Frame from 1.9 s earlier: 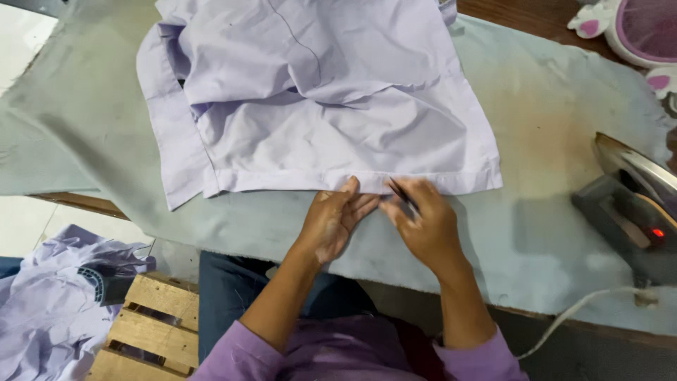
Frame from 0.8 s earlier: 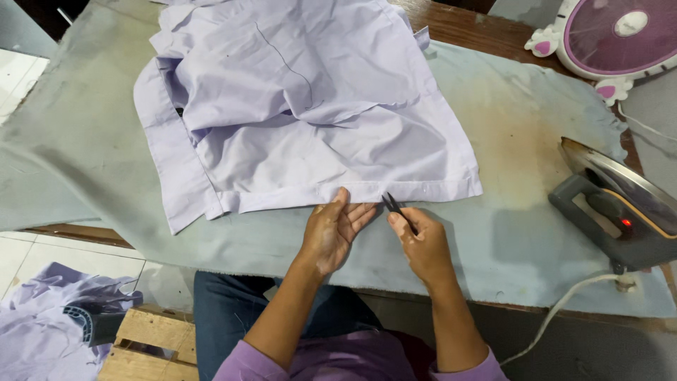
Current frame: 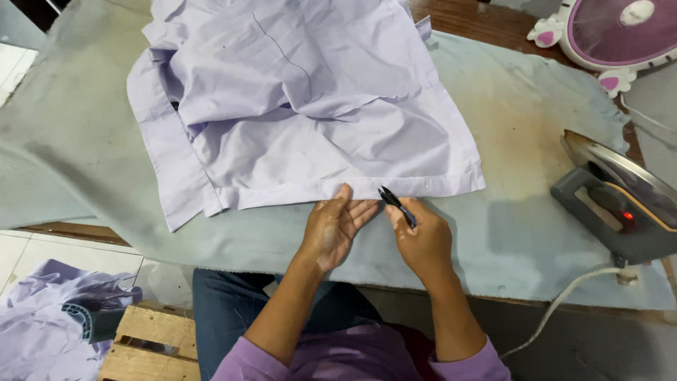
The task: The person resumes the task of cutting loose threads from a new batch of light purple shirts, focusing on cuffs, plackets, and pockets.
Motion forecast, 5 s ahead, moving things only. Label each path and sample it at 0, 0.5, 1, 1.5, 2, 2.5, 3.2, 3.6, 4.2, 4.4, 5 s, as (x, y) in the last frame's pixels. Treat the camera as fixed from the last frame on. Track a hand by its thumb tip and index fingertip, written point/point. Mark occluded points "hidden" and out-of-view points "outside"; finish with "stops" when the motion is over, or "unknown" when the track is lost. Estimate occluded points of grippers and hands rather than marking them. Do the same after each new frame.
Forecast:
light purple button-up shirt: (307, 99) (307, 100) (313, 101) (315, 102) (322, 101) (320, 101) (316, 98) stops
black thread snips: (397, 204) (386, 199) (370, 242) (441, 207) (457, 252) (453, 201) (450, 197) (448, 192) (438, 209) (455, 214) (473, 200)
left hand: (346, 187)/(368, 189) (349, 187)/(367, 191) (343, 186)/(361, 190) (387, 181)/(400, 188) (406, 181)/(420, 184) (407, 187)/(422, 190) (409, 187)/(425, 192) (408, 184)/(425, 188) (398, 174)/(430, 187) (384, 166)/(437, 183) (431, 179)/(438, 184)
right hand: (387, 206)/(390, 205) (375, 202)/(383, 184) (360, 261)/(361, 231) (419, 210)/(420, 204) (440, 252)/(434, 253) (446, 205)/(454, 195) (442, 196)/(444, 197) (440, 195)/(443, 191) (423, 212)/(418, 203) (439, 209)/(437, 219) (459, 201)/(460, 186)

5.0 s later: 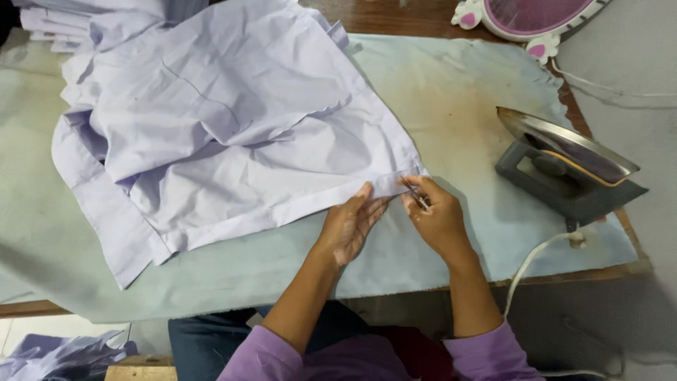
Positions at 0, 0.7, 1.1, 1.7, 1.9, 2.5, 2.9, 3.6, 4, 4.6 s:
light purple button-up shirt: (239, 129) (250, 142) (251, 146) (244, 147) (243, 145) (226, 145) (231, 139) (225, 118) (223, 159) (222, 177)
black thread snips: (416, 195) (453, 223) (462, 208) (484, 182) (475, 180) (408, 190) (436, 182) (498, 29) hidden hidden
left hand: (369, 183)/(382, 185) (357, 250)/(360, 257) (391, 254)/(376, 248) (359, 363)/(378, 361) (394, 259)/(370, 213) (297, 227)/(293, 215) (285, 249)/(277, 217) (238, 234)/(243, 212) (258, 326)/(279, 295) (253, 327)/(269, 298)
right hand: (404, 199)/(402, 184) (426, 225)/(451, 246) (431, 207)/(452, 234) (447, 179)/(469, 202) (434, 178)/(448, 194) (391, 195)/(386, 177) (423, 189)/(427, 189) outside unknown

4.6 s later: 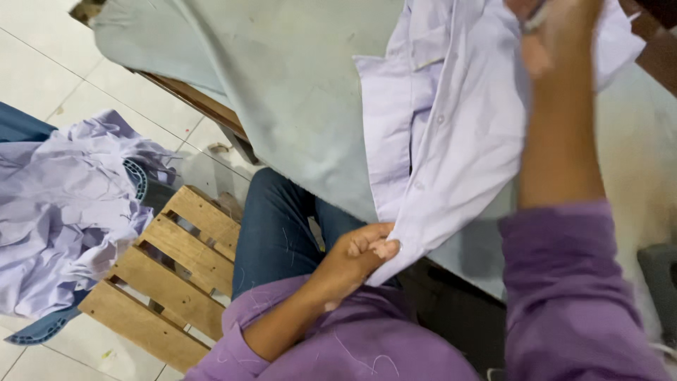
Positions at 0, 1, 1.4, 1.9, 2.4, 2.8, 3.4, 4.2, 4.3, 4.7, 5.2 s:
light purple button-up shirt: (465, 95) (496, 93) (497, 94) (498, 95) (495, 96) (498, 99) (499, 99) (504, 99) stops
black thread snips: hidden (445, 336) (434, 243) (443, 244) (432, 278) (457, 256) (454, 256) (473, 261) (460, 263) (469, 263) (476, 253)
left hand: (398, 245)/(411, 229) (400, 243)/(400, 228) (405, 247)/(403, 237) (404, 251)/(407, 239) (407, 251)/(410, 233) (404, 252)/(405, 233) (414, 257)/(419, 241) (406, 252)/(409, 217) (413, 253)/(418, 221) (424, 243)/(427, 229) (409, 221)/(413, 212)

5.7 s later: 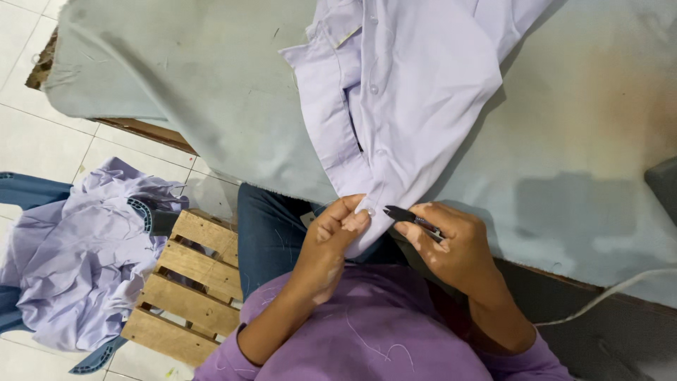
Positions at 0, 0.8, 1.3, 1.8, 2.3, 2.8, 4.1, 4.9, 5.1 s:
light purple button-up shirt: (423, 69) (419, 69) (420, 70) (425, 69) (425, 65) (423, 64) (426, 78) stops
black thread snips: (413, 221) (406, 218) (419, 227) (407, 227) (406, 233) (426, 194) (430, 231) (461, 245) (468, 236)
left hand: (366, 212)/(373, 196) (389, 235)/(387, 221) (371, 217)/(370, 196) (370, 225)/(373, 203) (371, 208)/(370, 183) (382, 191)/(379, 170) (379, 227)/(378, 196) (340, 257)/(340, 268) (308, 238)/(293, 233)
right hand: (397, 223)/(404, 217) (387, 209)/(388, 212) (403, 236)/(408, 219) (395, 233)/(403, 224) (395, 242)/(401, 236) (413, 199)/(425, 187) (401, 232)/(397, 217) (426, 260)/(432, 267) (443, 231)/(425, 239)

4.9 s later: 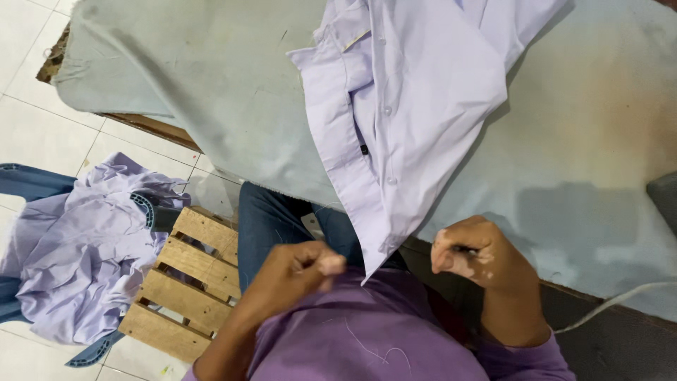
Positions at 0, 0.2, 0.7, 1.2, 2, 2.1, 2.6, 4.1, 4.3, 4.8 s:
light purple button-up shirt: (429, 87) (429, 87) (439, 79) (429, 100) (428, 91) (430, 82) (433, 75) (423, 80) (418, 79) (395, 75)
black thread snips: (461, 250) (469, 241) (459, 195) (412, 237) (420, 221) (429, 194) (420, 168) (448, 183) (424, 171) (430, 169)
left hand: (340, 259)/(339, 269) (308, 238)/(294, 233) (398, 219)/(393, 200) (379, 251)/(385, 227) (376, 199)/(375, 175) (387, 173)/(380, 155) (381, 160)/(382, 155) (382, 180)/(385, 156) (379, 185)/(384, 158) (382, 186)/(392, 161)
right hand: (426, 263)/(432, 270) (443, 234)/(426, 242) (449, 203)/(438, 172) (414, 241)/(404, 222) (421, 221)/(409, 215) (423, 199)/(416, 187) (417, 173)/(409, 155) (407, 187)/(402, 176) (395, 174)/(393, 170) (417, 180)/(410, 160)

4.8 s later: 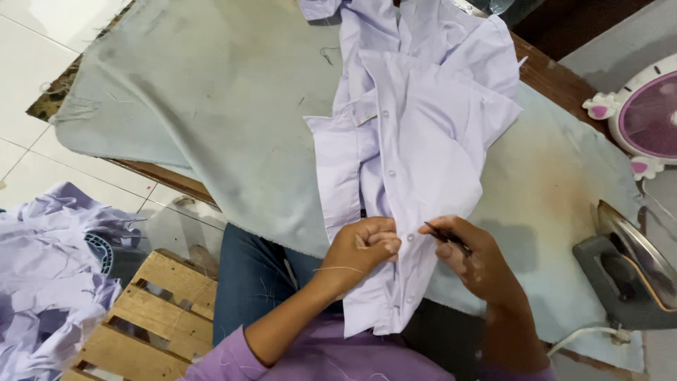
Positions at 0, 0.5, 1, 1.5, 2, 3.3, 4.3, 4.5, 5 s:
light purple button-up shirt: (418, 157) (425, 160) (435, 168) (435, 168) (438, 161) (436, 138) (445, 140) stops
black thread snips: (444, 237) (434, 246) (440, 255) (420, 254) (455, 238) (423, 176) (445, 165) (441, 168) (445, 171)
left hand: (395, 246)/(401, 223) (399, 246)/(404, 224) (402, 253)/(402, 228) (390, 243)/(397, 224) (407, 192)/(399, 172) (395, 164)/(394, 150) (417, 187)/(410, 157) (421, 190)/(415, 158) (417, 193)/(414, 159)
right hand: (434, 246)/(425, 227) (426, 254)/(432, 239) (432, 258)/(435, 245) (412, 260)/(407, 245) (445, 259)/(432, 240) (422, 185)/(416, 176) (443, 171)/(443, 157) (439, 173)/(437, 161) (447, 176)/(444, 165)

